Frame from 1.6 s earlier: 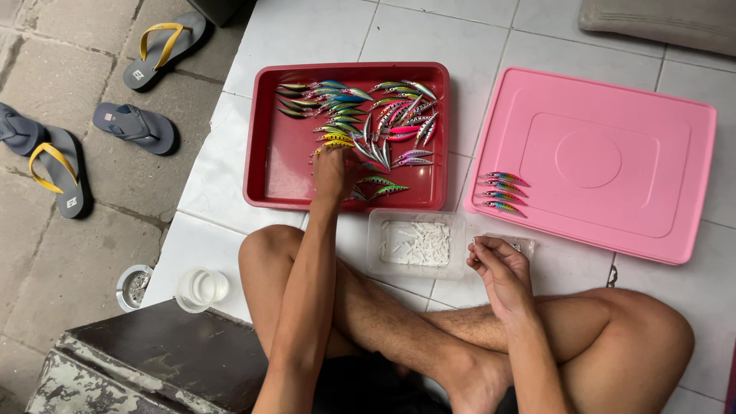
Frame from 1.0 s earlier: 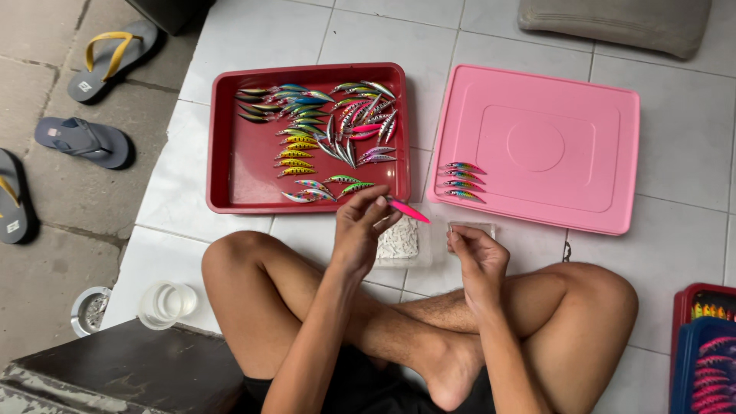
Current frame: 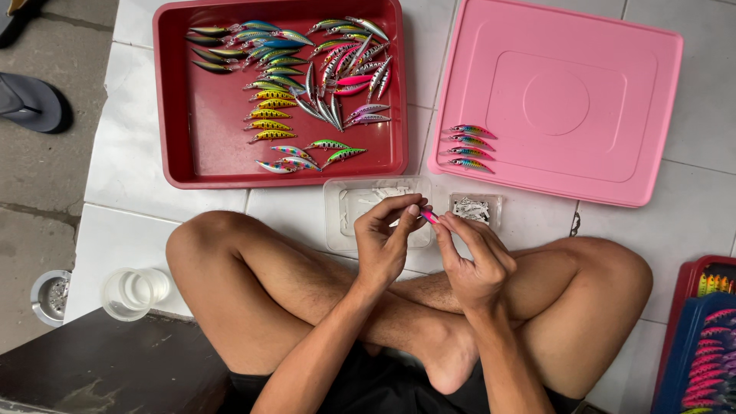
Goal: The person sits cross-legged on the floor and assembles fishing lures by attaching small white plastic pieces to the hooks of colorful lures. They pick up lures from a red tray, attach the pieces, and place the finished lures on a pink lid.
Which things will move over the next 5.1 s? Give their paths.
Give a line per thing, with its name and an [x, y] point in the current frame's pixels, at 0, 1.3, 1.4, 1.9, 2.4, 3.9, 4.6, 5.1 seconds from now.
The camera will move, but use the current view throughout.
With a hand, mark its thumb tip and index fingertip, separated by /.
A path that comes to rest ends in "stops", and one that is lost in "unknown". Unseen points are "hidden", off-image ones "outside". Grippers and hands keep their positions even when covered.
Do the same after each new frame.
rainbow lure with pink belly: [429, 216] [429, 215] [430, 216] [428, 214] [439, 227] [434, 221] stops
left hand: [416, 206]/[419, 195] [417, 206]/[422, 197] [417, 207]/[422, 197] [431, 216]/[419, 200] [433, 216]/[420, 202] [433, 217]/[424, 201] [429, 214]/[423, 194] [425, 207]/[424, 194]

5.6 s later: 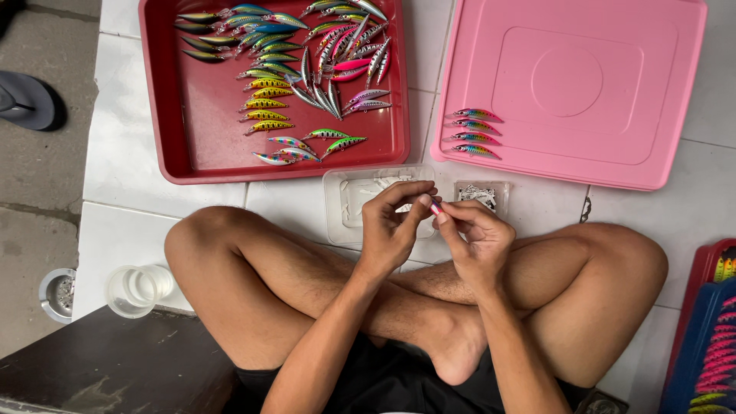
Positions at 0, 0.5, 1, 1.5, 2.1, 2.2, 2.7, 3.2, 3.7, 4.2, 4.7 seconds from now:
rainbow lure with pink belly: [436, 209] [439, 211] [491, 94] [482, 97] [473, 102] [474, 103] [480, 105] stops
white lure with colorful spots: [291, 141] [291, 141] [291, 141] [291, 141] [291, 141] [291, 141] [289, 139] [286, 137] [350, 170] [387, 202] [392, 203]
left hand: [427, 196]/[430, 183] [428, 195]/[422, 179] [421, 183]/[418, 169] [437, 190]/[436, 183] [272, 117]/[264, 118] [276, 110]/[272, 105] [291, 150]/[295, 137] [291, 144]/[289, 138] [362, 169]/[349, 156] [387, 188]/[386, 174] [418, 200]/[414, 200]
right hand: [439, 214]/[442, 205] [431, 214]/[438, 199] [506, 101]/[503, 96] [494, 99]/[492, 97] [487, 104]/[485, 98] [490, 104]/[487, 99] [508, 96]/[495, 91] [512, 97]/[501, 90] [512, 216]/[499, 205] [481, 204]/[478, 196] [481, 206]/[476, 197]

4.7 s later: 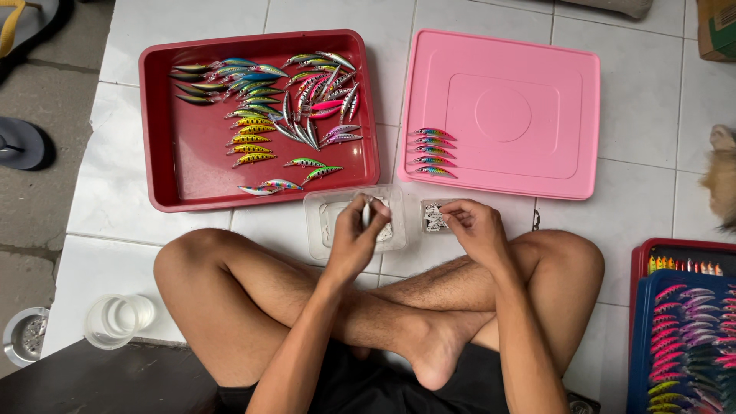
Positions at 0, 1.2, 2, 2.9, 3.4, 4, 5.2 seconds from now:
white lure with colorful spots: [367, 214] [398, 228] [356, 221] [360, 211] [405, 216] stops
left hand: [389, 211]/[386, 212] [411, 226]/[412, 223] [358, 229]/[357, 229] [356, 200]/[365, 189] [392, 213]/[395, 202] stops
right hand: [445, 218]/[441, 210] [417, 218]/[412, 218] [422, 218]/[424, 212] [423, 216]/[425, 210] [414, 223]/[413, 220] [416, 217]/[415, 209] [414, 218]/[414, 210]

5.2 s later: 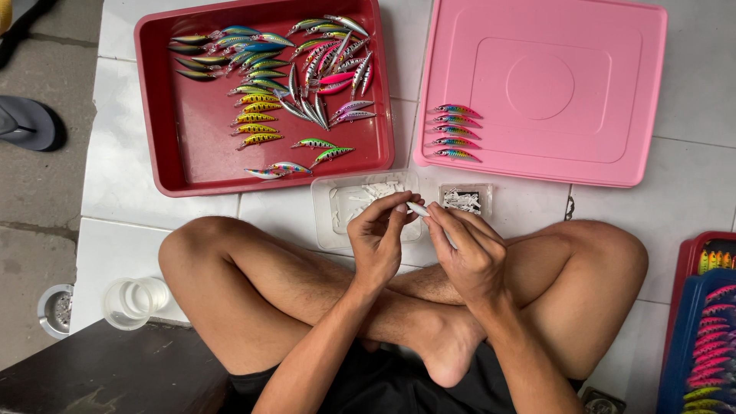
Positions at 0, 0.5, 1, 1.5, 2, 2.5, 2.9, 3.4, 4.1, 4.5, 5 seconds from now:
white lure with colorful spots: [419, 209] [418, 209] [418, 212] [418, 212] [416, 210] [419, 212] [440, 173] [462, 94] stops
left hand: [403, 206]/[409, 192] [405, 206]/[409, 193] [415, 205]/[404, 193] [420, 210]/[412, 196] [422, 207]/[409, 193] [415, 201]/[409, 189] [392, 187]/[388, 167] [263, 142]/[254, 140] [302, 146]/[282, 143] [305, 151]/[285, 147] [288, 170]/[290, 156]
right hand: [428, 213]/[428, 205] [428, 214]/[428, 206] [421, 220]/[424, 208] [427, 216]/[429, 217] [428, 217]/[426, 214] [427, 219]/[427, 212] [451, 179]/[455, 171] [475, 98]/[473, 93] [482, 101]/[473, 94] [484, 100]/[474, 94] [504, 160]/[493, 159]

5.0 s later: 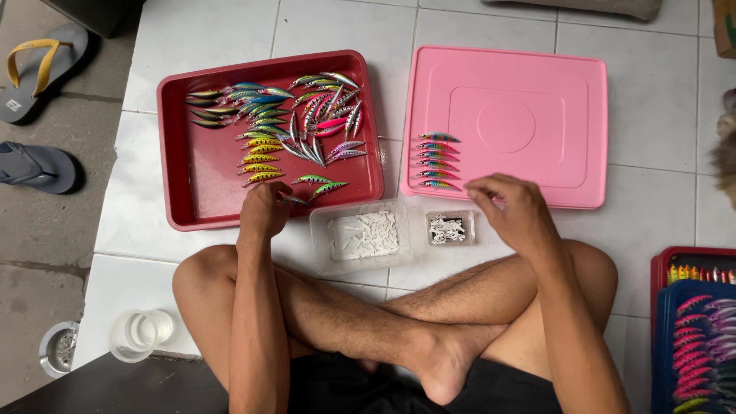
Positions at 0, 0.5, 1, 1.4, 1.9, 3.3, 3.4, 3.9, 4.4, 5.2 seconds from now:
white lure with colorful spots: [292, 199] [296, 201] [293, 193] [315, 187] [379, 246] [395, 260] [396, 258] [393, 256] stops
left hand: [287, 206]/[289, 194] [291, 204]/[289, 196] [301, 194]/[294, 189] [287, 180]/[298, 176] [373, 215]/[387, 232] [409, 247]/[411, 242] [408, 247]/[410, 240] [405, 249]/[403, 244] [396, 249]/[399, 244] [397, 246]/[399, 245]
right hand: [473, 189]/[464, 189] [454, 230]/[449, 227] [455, 236]/[450, 227] [454, 234]/[450, 229] [452, 230]/[447, 222] [422, 245]/[416, 237] [422, 245]/[416, 235] [418, 243]/[409, 237] [404, 247]/[398, 235] [412, 245]/[407, 239]

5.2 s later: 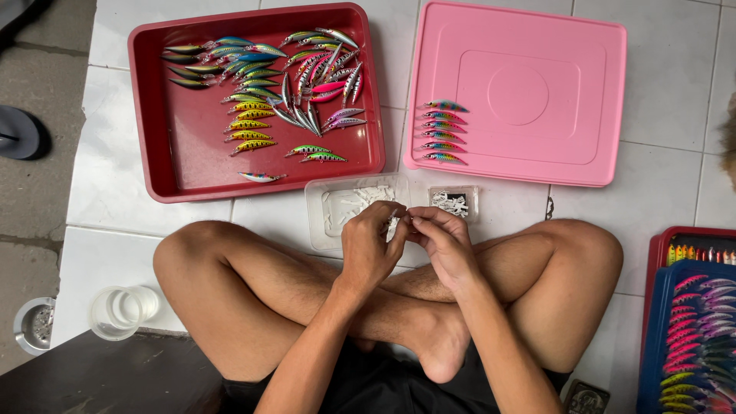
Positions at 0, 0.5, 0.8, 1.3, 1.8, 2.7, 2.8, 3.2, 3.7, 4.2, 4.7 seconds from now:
white lure with colorful spots: [392, 228] [397, 229] [364, 216] [358, 206] [365, 203] [411, 213] stops
left hand: [402, 220]/[404, 218] [408, 219]/[412, 220] [386, 207]/[386, 209] [354, 223]/[357, 215] [368, 202]/[374, 180] [401, 209]/[408, 201] stops
right hand: [415, 219]/[410, 212] [418, 221]/[414, 214] [420, 220]/[418, 214] [423, 216]/[422, 210] [423, 213]/[423, 206] [423, 216]/[419, 215] [424, 215]/[418, 214] [426, 214]/[429, 207] [423, 211]/[419, 210] stops

